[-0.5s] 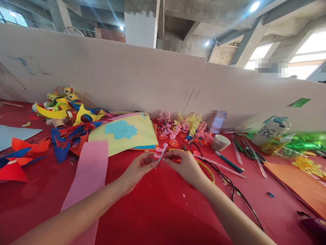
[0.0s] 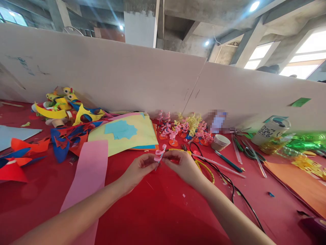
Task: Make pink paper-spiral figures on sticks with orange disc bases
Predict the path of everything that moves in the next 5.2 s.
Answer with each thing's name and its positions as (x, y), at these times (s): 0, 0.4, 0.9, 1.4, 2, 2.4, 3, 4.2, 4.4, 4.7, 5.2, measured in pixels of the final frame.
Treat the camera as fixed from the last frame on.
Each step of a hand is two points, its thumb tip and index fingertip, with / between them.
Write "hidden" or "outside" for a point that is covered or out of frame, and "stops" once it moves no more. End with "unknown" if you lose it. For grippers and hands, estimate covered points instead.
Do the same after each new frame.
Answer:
pink paper spiral on a stick: (160, 154) (160, 154) (160, 153) (160, 152) (160, 152) (157, 149) (150, 142) (147, 141) (148, 140) (147, 139) (146, 138)
yellow hot glue gun: (189, 153) (189, 153) (189, 153) (189, 153) (189, 153) (189, 147) (189, 140) (173, 149) (173, 150) (172, 150) (182, 145)
left hand: (160, 164)/(161, 159) (159, 163)/(159, 157) (159, 163)/(159, 157) (159, 163)/(160, 157) (157, 162)/(159, 157) (155, 159)/(155, 153) (148, 150)/(148, 145) (147, 148)/(146, 143) (147, 148)/(147, 144) (147, 148)/(146, 144) (146, 147)/(144, 142)
right hand: (165, 160)/(159, 159) (161, 159)/(158, 160) (161, 158)/(160, 160) (161, 158)/(161, 158) (160, 158)/(161, 157) (169, 152)/(168, 153) (186, 144)/(188, 149) (169, 156)/(169, 153) (169, 157)/(169, 156) (168, 156)/(168, 156) (176, 151)/(180, 160)

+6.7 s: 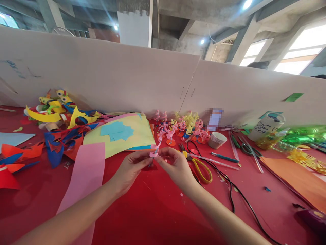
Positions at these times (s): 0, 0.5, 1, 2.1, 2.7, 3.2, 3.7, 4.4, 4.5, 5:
pink paper spiral on a stick: (155, 150) (155, 150) (151, 147) (176, 186) (160, 156) (157, 153) (155, 152) (144, 142) (143, 142) (138, 139)
yellow hot glue gun: (184, 155) (184, 155) (184, 155) (184, 155) hidden hidden hidden (183, 141) (184, 139) (171, 144)
left hand: (153, 159)/(155, 154) (154, 159)/(155, 155) (150, 155)/(150, 154) (160, 178)/(160, 177) (157, 166)/(158, 158) (156, 164)/(157, 161) (155, 163)/(156, 158) (147, 152)/(147, 154) (146, 151)/(146, 152) (141, 147)/(141, 148)
right hand: (156, 157)/(155, 157) (157, 156)/(157, 156) (172, 166)/(166, 166) (166, 164)/(163, 163) (161, 163)/(158, 164) (159, 162)/(159, 164) (161, 157)/(159, 160) (180, 144)/(184, 151) (181, 141)/(183, 146) (166, 155)/(165, 152)

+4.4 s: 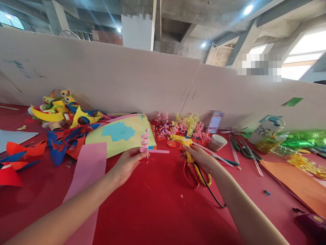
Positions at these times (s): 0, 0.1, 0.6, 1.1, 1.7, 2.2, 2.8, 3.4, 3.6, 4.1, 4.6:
pink paper spiral on a stick: (146, 143) (144, 142) (140, 140) (143, 140) (143, 141) (143, 140) (143, 141) (143, 141) (143, 141) (150, 148) (153, 150)
yellow hot glue gun: (183, 143) (185, 140) (172, 146) (166, 151) (166, 152) (166, 152) (166, 152) (168, 151) (178, 143) (179, 156) (179, 156)
left hand: (149, 153)/(149, 154) (147, 152)/(147, 153) (143, 148)/(143, 149) (146, 149)/(146, 150) (147, 150)/(147, 150) (147, 150)/(148, 150) (146, 150)/(148, 149) (146, 151)/(147, 150) (144, 150)/(145, 149) (153, 156)/(153, 154) (155, 159)/(156, 155)
right hand: (181, 145)/(184, 153) (182, 143)/(184, 147) (167, 156)/(166, 153) (167, 159)/(167, 156) (168, 159)/(167, 155) (170, 159)/(167, 156) (170, 159)/(168, 157) (170, 158)/(169, 156) (173, 150)/(178, 158) (163, 155)/(163, 151) (157, 160)/(154, 160)

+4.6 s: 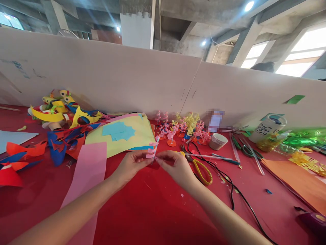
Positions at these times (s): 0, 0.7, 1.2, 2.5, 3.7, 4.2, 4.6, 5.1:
pink paper spiral on a stick: (153, 149) (159, 152) (161, 152) (160, 177) (158, 162) (159, 159) (156, 155) (156, 155)
left hand: (155, 159)/(156, 154) (157, 164)/(159, 158) (157, 164)/(155, 161) (156, 182)/(162, 173) (156, 174)/(157, 163) (155, 170)/(157, 167) stops
right hand: (157, 160)/(154, 159) (156, 159)/(155, 159) (156, 159)/(156, 158) (162, 175)/(160, 181) (161, 168)/(156, 169) (159, 167)/(161, 161) (157, 167)/(161, 164) (156, 168)/(160, 164)

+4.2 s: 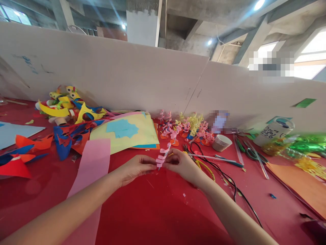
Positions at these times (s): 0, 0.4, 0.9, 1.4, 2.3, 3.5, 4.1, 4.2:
pink paper spiral on a stick: (162, 157) (159, 153) (160, 153) (159, 152) (157, 149) (150, 145) (143, 137) (143, 137)
yellow hot glue gun: (182, 154) (182, 154) (182, 154) (182, 154) (182, 154) (179, 156) (172, 145) (172, 145)
left hand: (158, 168)/(160, 165) (158, 167)/(159, 164) (159, 167)/(161, 164) (162, 165)/(161, 158) (159, 159)/(159, 158) (153, 156)/(153, 155) (148, 149)/(148, 146) (148, 149)/(147, 147)
right hand: (162, 166)/(164, 159) (160, 165)/(164, 162) (160, 166)/(164, 162) (160, 163)/(164, 160) (162, 159)/(166, 158) (178, 157)/(188, 164) (169, 156)/(172, 157) (169, 157)/(175, 161)

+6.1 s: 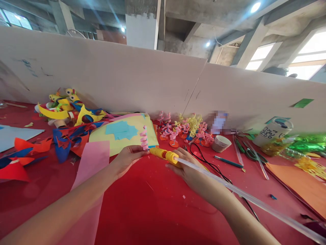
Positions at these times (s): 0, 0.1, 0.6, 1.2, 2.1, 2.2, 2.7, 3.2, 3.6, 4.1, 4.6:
pink paper spiral on a stick: (144, 140) (144, 140) (144, 139) (145, 140) (145, 141) (145, 141) (152, 147) (156, 151) (155, 151) (155, 151) (162, 151)
yellow hot glue gun: (166, 155) (166, 155) (170, 152) (167, 156) (180, 145) (186, 142) (191, 157) stops
left hand: (149, 153)/(149, 150) (149, 153)/(148, 150) (149, 152)/(150, 150) (150, 153)/(150, 151) (149, 153)/(148, 151) (149, 154)/(149, 151) (155, 161)/(156, 157) (158, 165)/(158, 162) (159, 165)/(157, 165) (158, 165)/(158, 155) (156, 160)/(160, 155)
right hand: (167, 162)/(168, 163) (168, 162)/(168, 163) (170, 162)/(171, 161) (170, 162)/(168, 163) (177, 154)/(182, 160) (182, 150)/(187, 159) (166, 155)/(164, 154) (160, 160)/(159, 164) (159, 162)/(158, 164) (156, 164)/(156, 164) (160, 161)/(160, 161)

